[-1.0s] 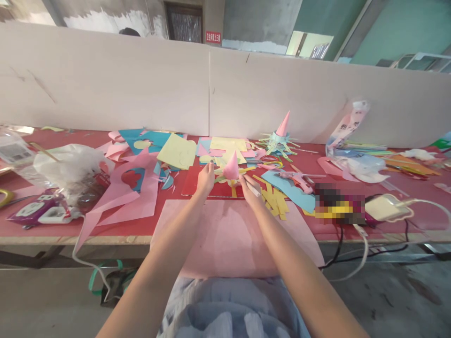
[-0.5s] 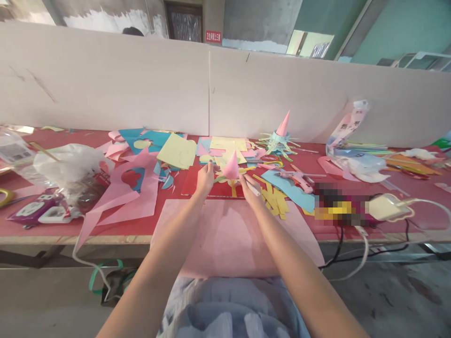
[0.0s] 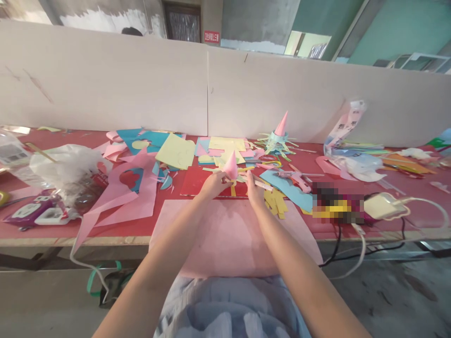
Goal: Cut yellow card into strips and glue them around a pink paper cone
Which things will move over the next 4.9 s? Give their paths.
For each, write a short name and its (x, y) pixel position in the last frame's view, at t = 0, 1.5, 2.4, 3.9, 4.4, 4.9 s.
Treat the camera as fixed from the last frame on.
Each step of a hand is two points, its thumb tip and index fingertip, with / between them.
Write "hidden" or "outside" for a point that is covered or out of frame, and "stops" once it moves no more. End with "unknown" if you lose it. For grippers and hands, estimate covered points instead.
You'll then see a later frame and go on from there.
right hand: (249, 173)/(243, 177) (241, 176)/(242, 183) (241, 176)/(245, 184) (241, 178)/(245, 184) stops

